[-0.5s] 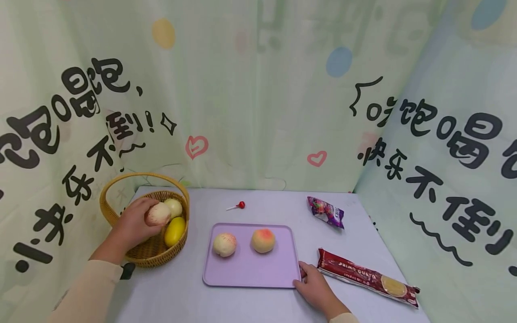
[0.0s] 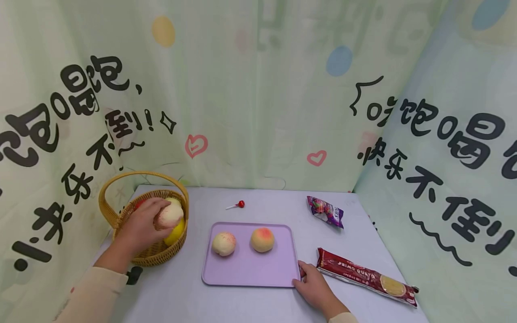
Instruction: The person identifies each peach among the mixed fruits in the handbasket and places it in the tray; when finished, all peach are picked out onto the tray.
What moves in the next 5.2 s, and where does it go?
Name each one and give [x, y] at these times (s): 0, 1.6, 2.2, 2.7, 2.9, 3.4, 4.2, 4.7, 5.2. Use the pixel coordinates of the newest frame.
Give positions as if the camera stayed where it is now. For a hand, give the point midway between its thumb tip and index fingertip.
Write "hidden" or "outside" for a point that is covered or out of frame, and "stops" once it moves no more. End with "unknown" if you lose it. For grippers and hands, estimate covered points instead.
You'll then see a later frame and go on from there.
pale pink-blushed peach: [170, 215] [205, 240] [214, 253] [216, 258] [217, 261] stops
left hand: [179, 216] [216, 242] [225, 254] [228, 259] [229, 262] [231, 267] [233, 268] [233, 263] [225, 250]

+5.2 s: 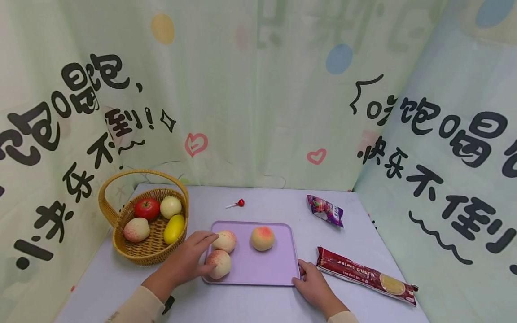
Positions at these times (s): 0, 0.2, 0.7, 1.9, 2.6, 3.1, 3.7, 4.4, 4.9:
left hand: [225, 248] [221, 245] [210, 238] [181, 224] [167, 223] [164, 222] [163, 225] [158, 228] [157, 228]

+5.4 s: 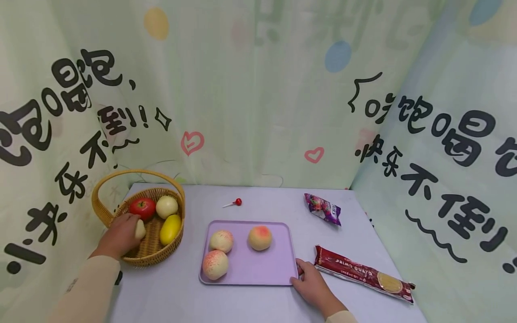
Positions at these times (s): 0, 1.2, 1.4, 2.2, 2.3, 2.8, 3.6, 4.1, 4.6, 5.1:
pale pink-blushed peach: [136, 230] [138, 226] [139, 225] [144, 223] [146, 224] [156, 223] [184, 230] [198, 233] [215, 238] [229, 247]
left hand: [150, 227] [151, 223] [152, 222] [157, 220] [158, 220] [167, 221] [194, 228] [210, 231] [226, 237] [238, 246]

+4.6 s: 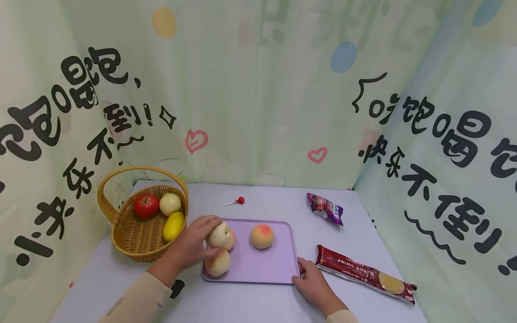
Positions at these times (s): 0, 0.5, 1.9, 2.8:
pale pink-blushed peach: [218, 235] [232, 244] [258, 262] [261, 267]
left hand: [229, 235] [241, 244] [268, 260] [270, 263]

